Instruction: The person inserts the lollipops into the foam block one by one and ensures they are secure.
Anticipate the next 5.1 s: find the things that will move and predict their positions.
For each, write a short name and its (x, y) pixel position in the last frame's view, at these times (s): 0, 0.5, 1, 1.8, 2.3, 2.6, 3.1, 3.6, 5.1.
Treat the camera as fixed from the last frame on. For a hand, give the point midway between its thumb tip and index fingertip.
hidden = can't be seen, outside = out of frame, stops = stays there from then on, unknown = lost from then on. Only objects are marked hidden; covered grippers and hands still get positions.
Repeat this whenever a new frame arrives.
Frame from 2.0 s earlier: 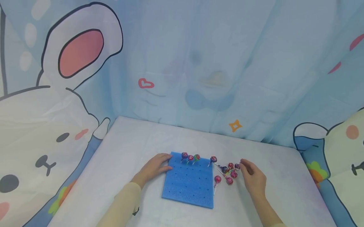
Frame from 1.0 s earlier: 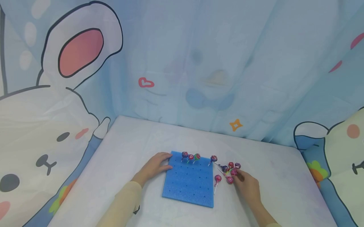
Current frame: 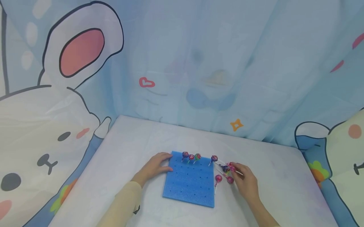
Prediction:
pink lollipop: (233, 168) (233, 166) (221, 163) (193, 160) (183, 161) (181, 161) stops
right hand: (241, 166) (242, 163) (231, 162) (204, 159) (194, 159) (191, 160) (190, 160) (188, 159) (202, 165)

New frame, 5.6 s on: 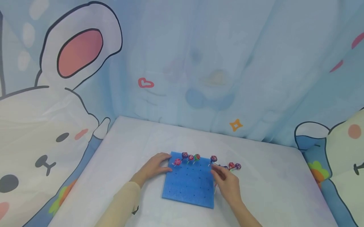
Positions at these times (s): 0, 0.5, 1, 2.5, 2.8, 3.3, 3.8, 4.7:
pink lollipop: (230, 180) (230, 180) (230, 179) (222, 169) (212, 166) (198, 163) (195, 164) (193, 164)
right hand: (221, 167) (241, 172) (240, 178) (231, 167) (222, 164) (208, 161) (204, 162) (202, 163)

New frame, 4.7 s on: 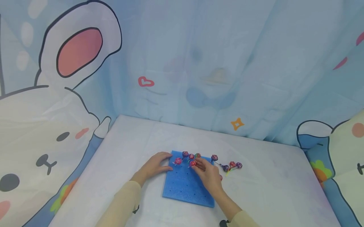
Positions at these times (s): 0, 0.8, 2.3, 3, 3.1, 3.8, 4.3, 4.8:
pink lollipop: (221, 177) hidden (218, 178) (221, 173) (223, 171) (219, 163) (212, 163) (207, 164)
right hand: (203, 162) (213, 163) (229, 175) (231, 171) (231, 169) (227, 163) (221, 162) (216, 163)

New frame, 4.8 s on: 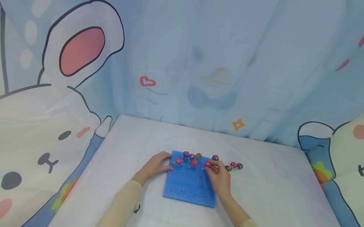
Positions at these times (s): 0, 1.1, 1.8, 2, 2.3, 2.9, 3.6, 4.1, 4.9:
right hand: (217, 163) (215, 163) (219, 164) (222, 165) (229, 166) (239, 166) stops

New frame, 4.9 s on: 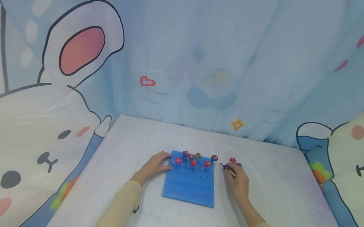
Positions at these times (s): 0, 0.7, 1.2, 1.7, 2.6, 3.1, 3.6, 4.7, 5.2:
dark purple lollipop with white stick: (226, 167) (226, 166) (218, 171) (203, 172) (194, 169) (191, 169) (192, 170) stops
right hand: (236, 165) (236, 164) (229, 168) (214, 169) (203, 169) (201, 167) (203, 168) (253, 163) (250, 163)

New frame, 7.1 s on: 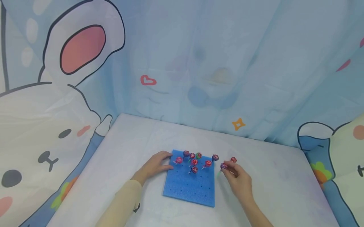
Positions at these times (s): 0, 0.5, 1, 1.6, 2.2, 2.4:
purple lollipop with green stick: (224, 166) (212, 168) (206, 168) (205, 170) stops
right hand: (232, 164) (221, 166) (214, 167) (213, 169) stops

